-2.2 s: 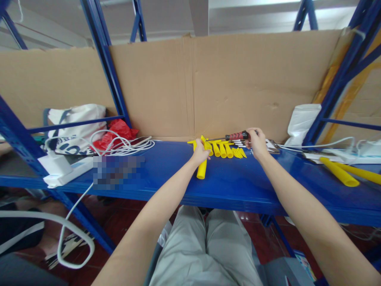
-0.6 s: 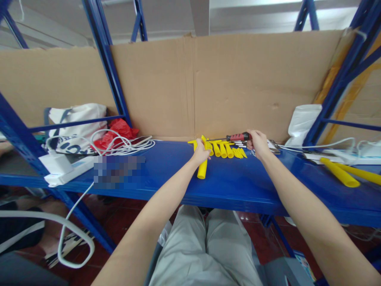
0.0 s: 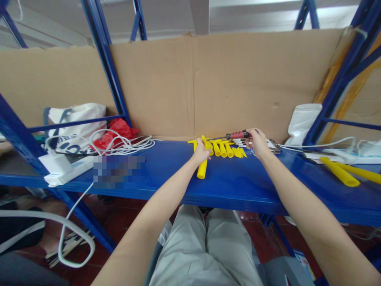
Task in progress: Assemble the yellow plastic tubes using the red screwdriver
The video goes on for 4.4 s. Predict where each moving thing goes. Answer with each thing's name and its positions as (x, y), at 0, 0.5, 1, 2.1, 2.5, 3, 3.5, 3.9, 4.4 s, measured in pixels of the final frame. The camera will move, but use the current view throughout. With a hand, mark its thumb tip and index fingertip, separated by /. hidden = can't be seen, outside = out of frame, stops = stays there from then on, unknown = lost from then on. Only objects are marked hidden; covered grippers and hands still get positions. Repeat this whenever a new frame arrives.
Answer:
red and black screwdriver: (236, 135) (237, 136) (237, 137) (238, 146) (219, 158) stops
yellow T-shaped plastic tube handle: (203, 160) (204, 160) (204, 160) (204, 161) (205, 161) (210, 162) (211, 164) (212, 164) (208, 162)
left hand: (210, 151)/(204, 143) (210, 151)/(204, 143) (211, 151)/(204, 143) (211, 151)/(205, 143) (213, 150)/(207, 142) (220, 153)/(215, 144) (224, 156)/(219, 147) (223, 156)/(219, 147) (219, 153)/(211, 144)
right hand: (244, 125)/(249, 131) (246, 123)/(249, 133) (246, 123)/(250, 132) (246, 135)/(248, 138) (224, 159)/(229, 158) (222, 145)/(222, 145) (223, 145)/(222, 146) (223, 145)/(223, 146) (256, 146)/(256, 148)

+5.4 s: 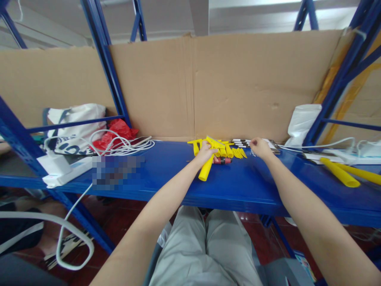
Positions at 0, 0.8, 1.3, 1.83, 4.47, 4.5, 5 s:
left hand: (218, 150)/(211, 143) (226, 150)/(226, 151) (226, 152)/(229, 152) (223, 149)/(226, 149) (219, 152)/(217, 145) (219, 152)/(217, 146) (221, 155)/(221, 147)
right hand: (250, 144)/(248, 145) (231, 144)/(223, 144) (228, 143)/(222, 144) (230, 145)/(222, 144) (251, 148)/(248, 150) (249, 147)/(247, 149) (228, 149)/(231, 151)

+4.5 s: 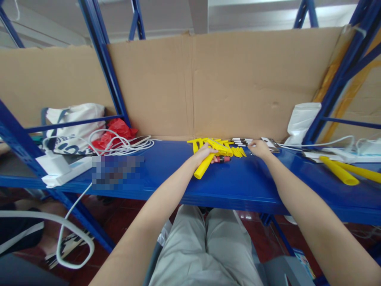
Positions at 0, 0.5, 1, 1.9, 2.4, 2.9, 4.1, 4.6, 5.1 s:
yellow T-shaped plastic tube handle: (208, 160) (210, 162) (207, 162) (207, 161) (208, 159) (217, 152) stops
thin metal scraper blade: hidden (222, 144) (245, 132) (263, 152) hidden hidden hidden hidden hidden
small yellow plastic clamp strip: hidden hidden hidden hidden hidden (232, 146) (245, 143) (243, 150) (240, 150)
left hand: (219, 151)/(216, 145) (221, 154)/(221, 146) (220, 150)/(215, 143) (220, 150)/(215, 143) (220, 148)/(216, 140) (216, 157)/(223, 152) stops
right hand: (249, 146)/(246, 148) (228, 148)/(231, 149) (250, 137)/(248, 138) (261, 148)/(270, 150) (255, 145)/(253, 145) (231, 147)/(227, 141) (246, 141)/(245, 141) (243, 150)/(243, 147) (243, 152)/(240, 154)

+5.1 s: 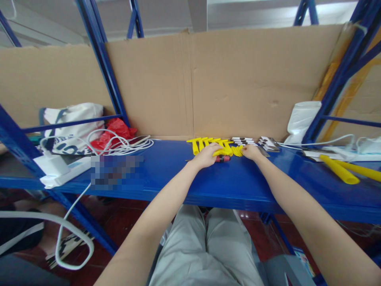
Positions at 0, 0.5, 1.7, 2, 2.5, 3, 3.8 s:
yellow T-shaped plastic tube handle: (218, 152) (219, 152) (228, 140) (229, 141) (202, 135) (194, 145) (192, 146)
left hand: (216, 155)/(224, 151) (216, 155)/(224, 150) (217, 154)/(225, 141) (219, 154)/(229, 149) (203, 146)/(207, 139) (194, 148)/(194, 146) (199, 149)/(197, 147)
right hand: (242, 151)/(240, 153) (242, 150)/(240, 151) (243, 131)/(241, 129) (238, 133)/(242, 126) (224, 144)/(219, 144) (226, 148)/(222, 151) (232, 152)/(225, 151)

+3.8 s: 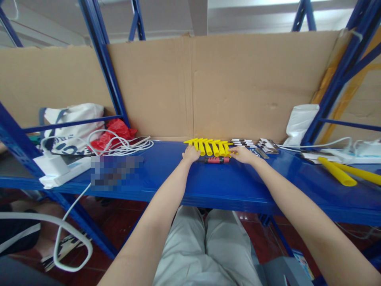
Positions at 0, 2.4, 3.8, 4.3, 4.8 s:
yellow scraper with card packaging: (333, 169) hidden (217, 143) (216, 146) (214, 143)
yellow plastic blade cover: hidden hidden (207, 136) (200, 135) (193, 135)
left hand: (198, 151)/(197, 148) (205, 152)/(208, 149) (219, 143)/(222, 141) unknown

